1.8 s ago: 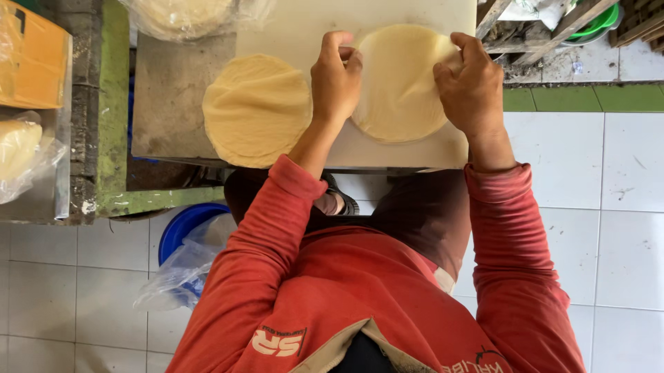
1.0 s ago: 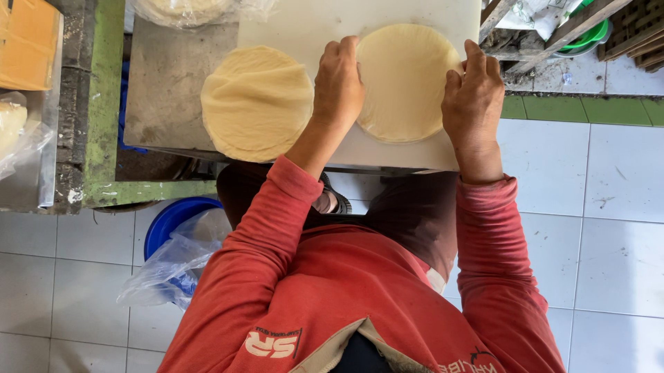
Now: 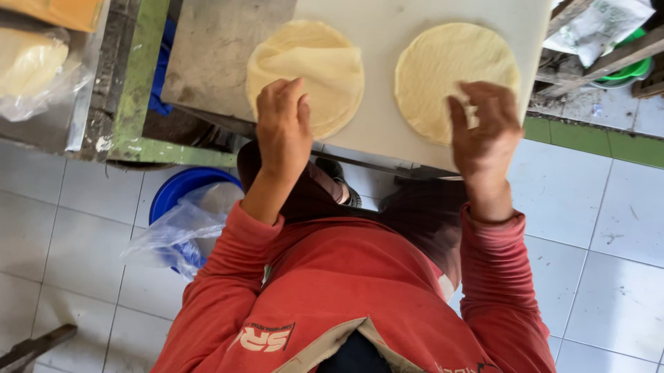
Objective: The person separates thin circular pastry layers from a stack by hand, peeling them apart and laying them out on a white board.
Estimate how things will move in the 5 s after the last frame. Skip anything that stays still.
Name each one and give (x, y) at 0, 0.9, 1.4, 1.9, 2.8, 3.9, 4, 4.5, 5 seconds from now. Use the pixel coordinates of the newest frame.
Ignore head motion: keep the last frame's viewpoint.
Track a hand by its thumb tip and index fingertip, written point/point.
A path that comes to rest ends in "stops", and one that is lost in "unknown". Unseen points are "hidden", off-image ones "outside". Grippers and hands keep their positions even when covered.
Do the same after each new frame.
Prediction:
thin round pastry sheet: (308, 77) (298, 66) (295, 66) (294, 73) (375, 101) (453, 98) (457, 92) (456, 92) (459, 76)
left hand: (308, 100)/(304, 81) (287, 122)/(282, 102) (276, 120)/(259, 95) (282, 101)/(259, 51) (339, 55)/(354, 42) (435, 48)/(429, 20) (428, 56)/(420, 25) (413, 64)/(411, 25) (413, 53)/(414, 16)
right hand: (450, 102)/(461, 88) (299, 130)/(302, 116) (305, 85)/(312, 80) (303, 40)/(297, 25) (363, 182)/(361, 160) (514, 63)/(515, 60) (501, 55)/(505, 55) (513, 61)/(518, 60) (514, 45)/(520, 36)

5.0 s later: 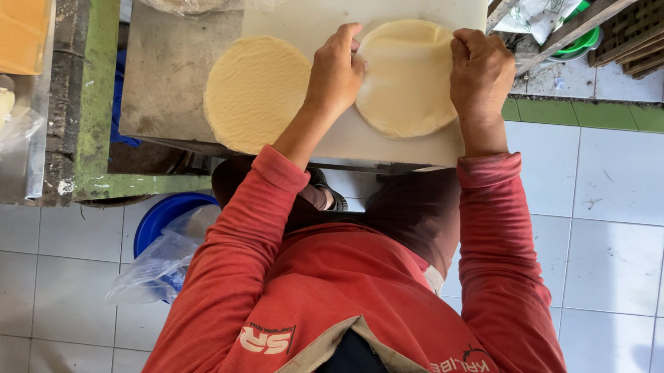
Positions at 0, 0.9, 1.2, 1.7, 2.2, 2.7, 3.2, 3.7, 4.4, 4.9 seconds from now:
left hand: (361, 60)/(357, 24) (356, 74)/(365, 50) (356, 76)/(364, 53) (358, 82)/(360, 49) (372, 76)/(373, 35) (379, 137)/(376, 97) (215, 164)/(217, 151) (220, 156)/(228, 141) (237, 162)/(242, 154) (235, 156)/(244, 150)
right hand: (457, 42)/(461, 33) (434, 43)/(456, 27) (436, 36)/(447, 35) (446, 58)/(465, 41) (452, 85)/(471, 56) (407, 126)/(419, 90) (238, 173)/(226, 153) (234, 159)/(230, 155) (236, 166)/(237, 151) (235, 159)/(235, 153)

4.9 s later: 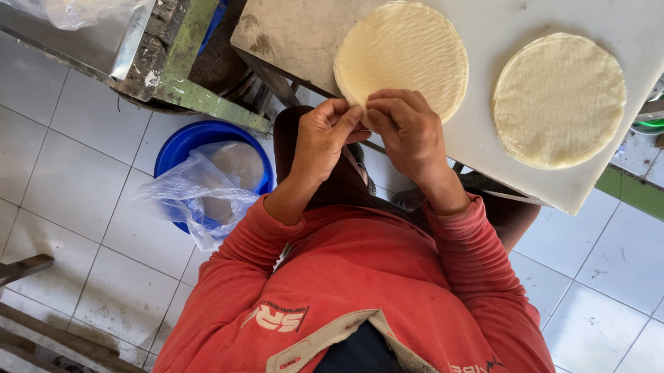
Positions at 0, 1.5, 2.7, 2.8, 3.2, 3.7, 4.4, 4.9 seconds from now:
thin round pastry sheet: (400, 64) (409, 65) (410, 67) (411, 66) (418, 61) (417, 63) (417, 58) (418, 57)
left hand: (356, 110)/(362, 108) (365, 111)/(368, 111) (366, 94)/(363, 89) (366, 94)/(366, 92) (377, 105)/(373, 98) (370, 89)/(356, 71) (390, 92)/(383, 46) (393, 89)/(397, 56)
right hand: (369, 112)/(371, 105) (376, 106)/(380, 103) (380, 104)/(385, 106) (383, 103)/(386, 105) (376, 100)/(387, 91) (391, 92)/(399, 90) (400, 87)/(393, 81) (405, 84)/(397, 81)

